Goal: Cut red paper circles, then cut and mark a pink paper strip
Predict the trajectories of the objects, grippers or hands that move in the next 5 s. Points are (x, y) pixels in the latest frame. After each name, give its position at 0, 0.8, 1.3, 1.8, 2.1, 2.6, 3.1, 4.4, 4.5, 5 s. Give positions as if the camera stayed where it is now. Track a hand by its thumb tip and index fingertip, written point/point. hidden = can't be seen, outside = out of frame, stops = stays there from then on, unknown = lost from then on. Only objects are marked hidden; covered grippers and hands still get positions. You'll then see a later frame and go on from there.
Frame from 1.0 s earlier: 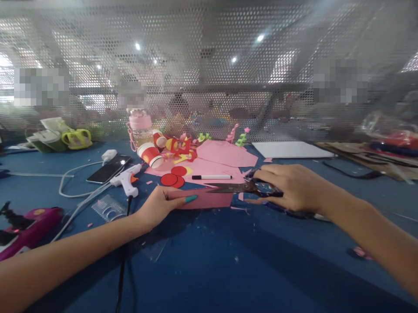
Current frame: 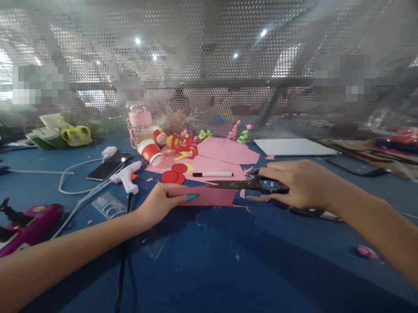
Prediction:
scissors with dark blue handles: (255, 184) (239, 180) (239, 180) (239, 180) (239, 180) (239, 180) (239, 180) (242, 184) (243, 183) (249, 173)
pink paper strip: (202, 197) (205, 198) (204, 197) (205, 198) (204, 198) (203, 197) (201, 199) (196, 192) (198, 192) (194, 190)
left hand: (193, 198)/(197, 190) (194, 196)/(193, 189) (197, 195)/(195, 195) (198, 193)/(194, 195) (197, 193)/(194, 196) (196, 193)/(193, 193) (193, 196)/(191, 186) (192, 189)/(193, 183) stops
right hand: (259, 187)/(258, 181) (236, 182)/(226, 186) (220, 192)/(214, 202) unknown

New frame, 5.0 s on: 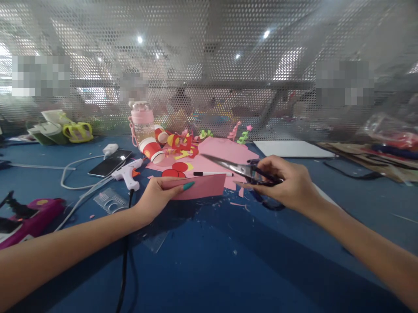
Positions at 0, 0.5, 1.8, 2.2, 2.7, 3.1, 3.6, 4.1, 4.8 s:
scissors with dark blue handles: (248, 172) hidden (250, 184) (250, 183) (250, 183) (251, 182) (247, 186) stops
left hand: (189, 186)/(193, 179) (187, 185)/(192, 178) (192, 192)/(196, 184) stops

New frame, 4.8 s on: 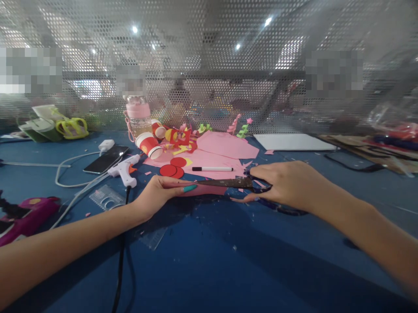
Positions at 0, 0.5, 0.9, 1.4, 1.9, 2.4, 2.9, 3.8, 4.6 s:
scissors with dark blue handles: (246, 183) (248, 179) (245, 183) (244, 184) (245, 180) (248, 171) (237, 171) stops
left hand: (190, 190)/(195, 183) (189, 190)/(194, 182) (190, 190)/(194, 182) (190, 191)/(195, 183) (190, 190)/(195, 183) (190, 183)/(191, 176) (188, 181)/(187, 170) (190, 183)/(191, 181) (190, 188)/(192, 182)
right hand: (239, 194)/(246, 183) (240, 191)/(253, 182) (238, 195)/(250, 183) (236, 194)/(248, 187) (236, 189)/(253, 183) (244, 176)/(255, 176) (232, 173)/(232, 169) (215, 195)/(207, 191) (241, 168)/(239, 169)

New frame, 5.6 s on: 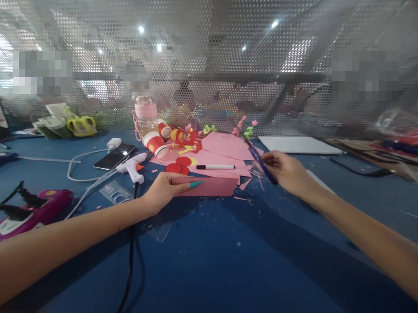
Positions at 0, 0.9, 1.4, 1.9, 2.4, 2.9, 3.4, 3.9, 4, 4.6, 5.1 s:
scissors with dark blue handles: (260, 161) (247, 177) (246, 181) (249, 182) (250, 182) (250, 183) (250, 182) (253, 181) (252, 182) (251, 187) (251, 187)
pink paper strip: (205, 187) (208, 191) (209, 192) stops
left hand: (196, 185)/(200, 178) (199, 191)/(204, 184) (197, 191)/(204, 183) (198, 192)/(205, 186) (198, 192)/(206, 186) (198, 193)/(205, 186) (198, 192)/(206, 186) (199, 192)/(206, 186) (198, 192)/(205, 186) (197, 195)/(204, 187) (196, 195)/(204, 187)
right hand: (252, 165)/(260, 163) (250, 183)/(254, 175) (256, 184)/(255, 176) (259, 182)/(257, 177) (258, 186)/(253, 178) (255, 186)/(255, 182) (253, 189)/(255, 181) (259, 186)/(257, 179) (260, 187)/(257, 180) (258, 195)/(260, 189) (257, 197)/(257, 187)

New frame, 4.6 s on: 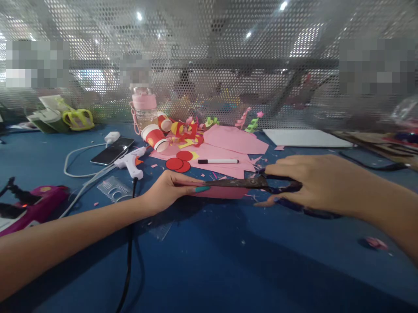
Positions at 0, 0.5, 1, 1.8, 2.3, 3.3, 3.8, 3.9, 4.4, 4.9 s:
scissors with dark blue handles: (259, 183) (259, 183) (257, 183) (255, 182) (253, 182) stops
right hand: (263, 191)/(266, 185) (263, 193)/(262, 183) (265, 191)/(262, 183) (260, 190)/(256, 179) (257, 192)/(255, 181) (259, 187)/(256, 175) (257, 189)/(256, 177) (256, 189)/(257, 176) (258, 188)/(256, 177) (257, 188)/(252, 176)

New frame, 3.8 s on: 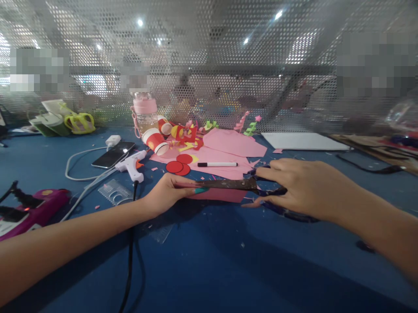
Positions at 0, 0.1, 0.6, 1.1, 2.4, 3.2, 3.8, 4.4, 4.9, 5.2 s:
right hand: (256, 192)/(255, 180) (255, 192)/(255, 180) (256, 191)/(255, 180) (256, 191)/(251, 179) (255, 190)/(252, 180) (255, 187)/(250, 175) (256, 186)/(251, 177) (255, 188)/(253, 179) (252, 190)/(250, 174) (251, 192)/(248, 175)

